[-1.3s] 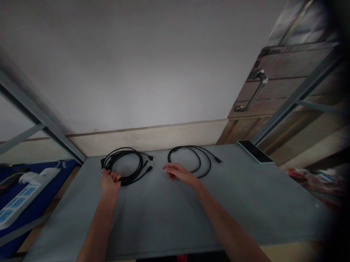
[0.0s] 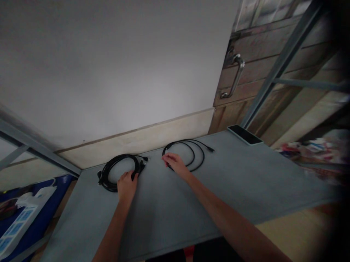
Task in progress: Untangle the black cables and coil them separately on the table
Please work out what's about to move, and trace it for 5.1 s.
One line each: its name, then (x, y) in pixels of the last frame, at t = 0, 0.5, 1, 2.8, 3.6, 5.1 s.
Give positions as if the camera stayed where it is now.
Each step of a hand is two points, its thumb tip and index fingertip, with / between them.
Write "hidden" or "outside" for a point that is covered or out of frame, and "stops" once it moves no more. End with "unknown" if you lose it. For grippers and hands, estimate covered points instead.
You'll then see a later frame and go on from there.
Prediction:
black cable: (185, 154) (184, 154) (185, 158) (177, 168) (176, 167) (177, 171)
left hand: (136, 174)/(134, 172) (141, 173)/(134, 169) (169, 153)/(167, 148) (154, 157)/(155, 162) (128, 156)/(133, 162) (147, 159)/(149, 165)
right hand: (163, 158)/(163, 161) (169, 157)/(168, 160) (168, 162)/(170, 169) (168, 156)/(170, 161) (181, 148)/(184, 154) (173, 153)/(182, 159)

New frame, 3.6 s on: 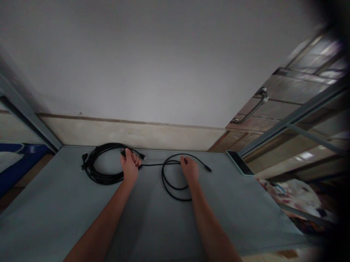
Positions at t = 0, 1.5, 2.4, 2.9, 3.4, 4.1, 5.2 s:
black cable: (176, 176) (177, 180) (175, 184) (171, 188) (168, 182) (169, 176) (162, 188)
left hand: (130, 148)/(132, 157) (151, 159)/(150, 165) (152, 159)/(152, 160) (155, 161)/(160, 175) (140, 155)/(144, 169) (124, 151)/(130, 162) (151, 158)/(152, 163)
right hand: (183, 157)/(183, 163) (175, 159)/(182, 169) (172, 160)/(179, 169) (169, 163)/(173, 172) (179, 159)/(182, 167) (187, 157)/(189, 165) (171, 162)/(175, 171)

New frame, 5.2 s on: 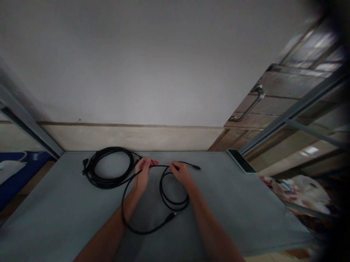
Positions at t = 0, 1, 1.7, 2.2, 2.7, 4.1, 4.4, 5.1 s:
black cable: (161, 189) (149, 182) (154, 187) (157, 191) (156, 190) (157, 185) (158, 186) (151, 186)
right hand: (170, 163)/(175, 172) (185, 157)/(186, 164) (180, 158)/(180, 165) (171, 161)/(172, 169) (174, 159)/(176, 167) (186, 155)/(181, 160) (180, 157)/(176, 162) (176, 159)/(175, 165)

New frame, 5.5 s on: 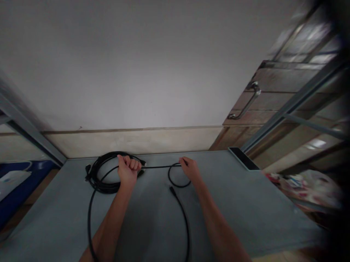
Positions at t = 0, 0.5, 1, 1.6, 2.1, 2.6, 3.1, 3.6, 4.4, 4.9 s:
black cable: (150, 188) (147, 186) (146, 186) (145, 189) (145, 190) (144, 188) (140, 188) (143, 187) (143, 189) (141, 190)
left hand: (119, 154)/(127, 166) (111, 155)/(120, 166) (139, 156)/(140, 166) (146, 160)/(151, 176) (139, 155)/(146, 170) (122, 152)/(132, 165) (116, 151)/(125, 163) (135, 155)/(138, 160) (156, 166)/(162, 163) (156, 165)/(163, 166)
right hand: (180, 158)/(180, 165) (184, 157)/(183, 163) (181, 158)/(179, 163) (175, 162)/(174, 168) (181, 160)/(180, 165) (193, 156)/(191, 162) (196, 156)/(194, 162) (189, 156)/(187, 162) (179, 160)/(177, 166) (168, 167)/(168, 174)

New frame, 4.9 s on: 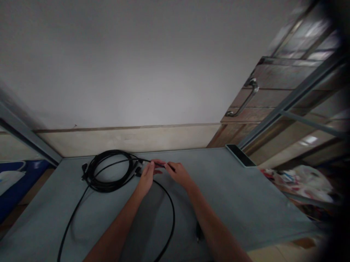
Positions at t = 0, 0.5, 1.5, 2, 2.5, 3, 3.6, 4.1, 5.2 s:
black cable: (138, 188) (134, 189) (127, 188) (125, 188) (120, 191) (121, 193) (124, 195) (136, 192) (133, 196)
left hand: (154, 163)/(160, 164) (130, 154)/(136, 166) (114, 154)/(123, 164) (152, 161)/(155, 165) (154, 164)/(159, 165) (157, 168)/(162, 167) (160, 170)/(166, 172) (153, 166)/(158, 165) (161, 177)/(169, 176)
right hand: (165, 165)/(166, 172) (164, 166)/(169, 173) (174, 161)/(176, 166) (176, 159)/(178, 166) (170, 162)/(172, 162) (161, 185)/(164, 180) (170, 171)/(167, 170) (200, 159)/(196, 154) (174, 159)/(169, 157)

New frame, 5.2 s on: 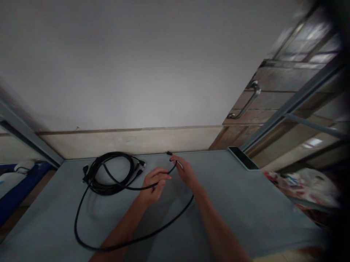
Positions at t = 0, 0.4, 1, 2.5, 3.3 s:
left hand: (163, 180)/(172, 179) (125, 156)/(130, 170) (120, 155)/(126, 170) (164, 174)/(165, 170) (160, 170)/(155, 176)
right hand: (176, 162)/(171, 160) (181, 160)/(180, 162) (179, 162)/(179, 166) (178, 167)/(178, 166) (177, 161)/(181, 168)

